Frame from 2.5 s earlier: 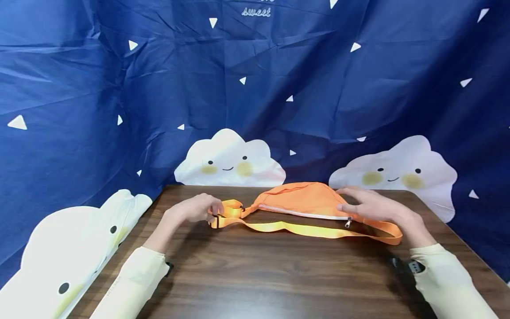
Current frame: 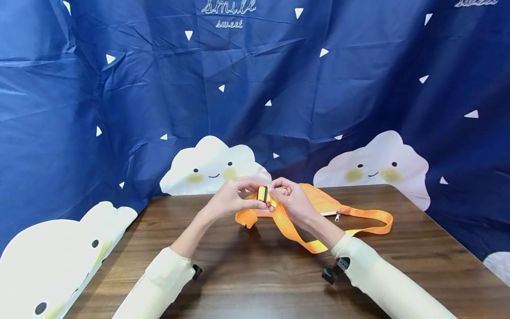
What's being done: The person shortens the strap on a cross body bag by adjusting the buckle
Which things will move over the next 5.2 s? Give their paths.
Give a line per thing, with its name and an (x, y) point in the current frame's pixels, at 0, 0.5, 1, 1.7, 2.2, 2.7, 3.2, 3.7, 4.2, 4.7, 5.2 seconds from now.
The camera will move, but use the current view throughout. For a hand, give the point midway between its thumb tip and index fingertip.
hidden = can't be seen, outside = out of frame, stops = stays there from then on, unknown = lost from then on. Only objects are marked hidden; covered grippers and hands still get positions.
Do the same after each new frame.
orange cross body bag with strap: (312, 198) (290, 212) (289, 213) (287, 214) (287, 214) (283, 214) stops

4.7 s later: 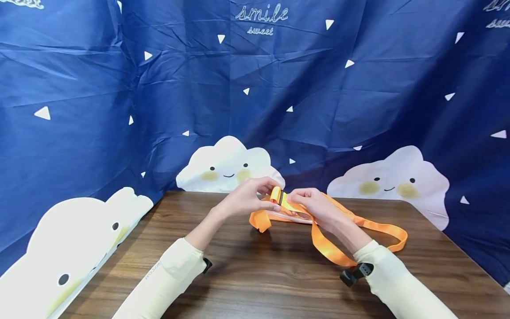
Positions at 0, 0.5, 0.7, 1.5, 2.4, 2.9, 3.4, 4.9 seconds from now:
orange cross body bag with strap: (298, 211) (299, 213) (298, 212) (297, 209) (296, 211) (297, 212) (295, 212) (290, 220)
right hand: (292, 201) (289, 202) (289, 201) (289, 199) (303, 186) (299, 189) (297, 197) (293, 202)

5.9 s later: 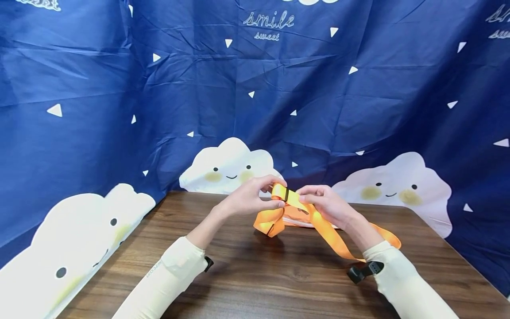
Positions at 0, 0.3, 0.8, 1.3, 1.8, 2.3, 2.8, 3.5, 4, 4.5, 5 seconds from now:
left hand: (290, 197) (289, 200) (289, 196) (291, 204) (289, 206) (281, 202) (289, 199) (289, 199) (288, 199) (287, 195) (288, 199)
right hand: (302, 197) (296, 198) (291, 196) (299, 193) (306, 186) (308, 183) (291, 196) (295, 198) (294, 196) (301, 198) (296, 197)

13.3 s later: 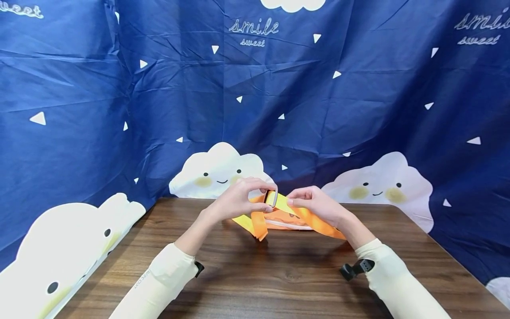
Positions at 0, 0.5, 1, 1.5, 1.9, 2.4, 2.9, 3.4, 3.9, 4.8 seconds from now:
orange cross body bag with strap: (291, 218) (291, 219) (290, 219) (291, 221) (293, 221) (293, 222) (293, 222) (295, 222) (296, 222) (295, 229)

